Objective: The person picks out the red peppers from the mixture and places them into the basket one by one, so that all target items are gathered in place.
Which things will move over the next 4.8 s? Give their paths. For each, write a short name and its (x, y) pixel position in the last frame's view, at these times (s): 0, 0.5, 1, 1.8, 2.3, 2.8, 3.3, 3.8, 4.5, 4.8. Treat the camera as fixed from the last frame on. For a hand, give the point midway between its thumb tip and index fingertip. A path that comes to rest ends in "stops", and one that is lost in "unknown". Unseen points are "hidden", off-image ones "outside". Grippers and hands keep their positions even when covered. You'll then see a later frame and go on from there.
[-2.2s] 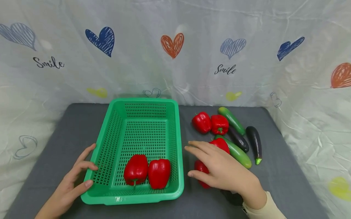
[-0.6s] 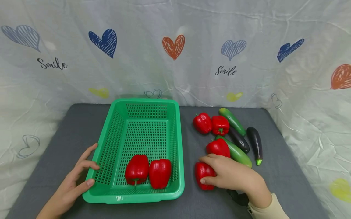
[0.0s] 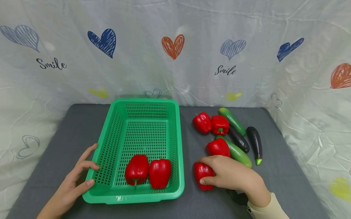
red bell pepper: (204, 175) (204, 175) (203, 176) (203, 167) (202, 163) (204, 157) (203, 151) (202, 147) (196, 140) (190, 137)
right hand: (199, 176) (197, 175) (200, 178) (198, 167) (197, 162) (198, 156) (198, 151) (196, 147) (190, 139) (185, 137)

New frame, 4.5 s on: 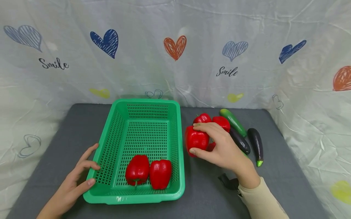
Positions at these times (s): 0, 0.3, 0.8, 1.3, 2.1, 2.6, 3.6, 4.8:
red bell pepper: (197, 141) (191, 138) (179, 134) (172, 135) (162, 138) (159, 140) (159, 145) (161, 146)
right hand: (191, 140) (186, 138) (174, 134) (167, 134) (156, 137) (153, 140) (153, 141) (156, 139)

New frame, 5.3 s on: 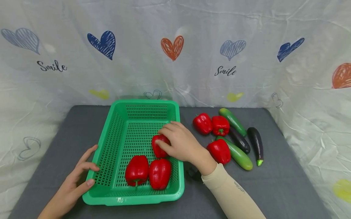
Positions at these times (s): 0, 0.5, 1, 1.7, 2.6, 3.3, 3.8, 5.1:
right hand: (156, 139) (157, 140) (160, 141) (164, 141) (171, 143) (176, 144) (181, 146) (191, 147)

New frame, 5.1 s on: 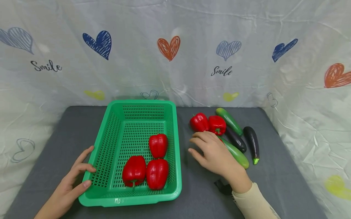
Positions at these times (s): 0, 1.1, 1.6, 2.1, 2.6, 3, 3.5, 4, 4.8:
right hand: (188, 147) (197, 146) (202, 146) (204, 146) (207, 148) (210, 148) (209, 148) (208, 150) (207, 151)

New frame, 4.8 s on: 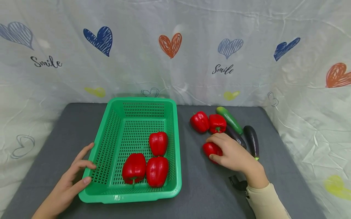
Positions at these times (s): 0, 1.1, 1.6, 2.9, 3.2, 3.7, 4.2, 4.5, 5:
red bell pepper: (213, 151) (213, 151) (213, 151) (212, 152) (211, 152) (209, 151) (207, 149) (205, 149) (204, 147)
right hand: (208, 150) (208, 151) (207, 150) (206, 150) (204, 150) (202, 151) (200, 150) (199, 150) (198, 147)

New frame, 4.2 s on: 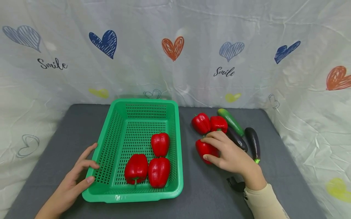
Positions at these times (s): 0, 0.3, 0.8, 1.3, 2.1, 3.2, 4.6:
red bell pepper: (208, 150) (207, 150) (205, 148) (204, 147) (200, 139) (187, 132) (163, 123)
right hand: (202, 151) (201, 151) (200, 148) (198, 148) (194, 140) (183, 133) (158, 120)

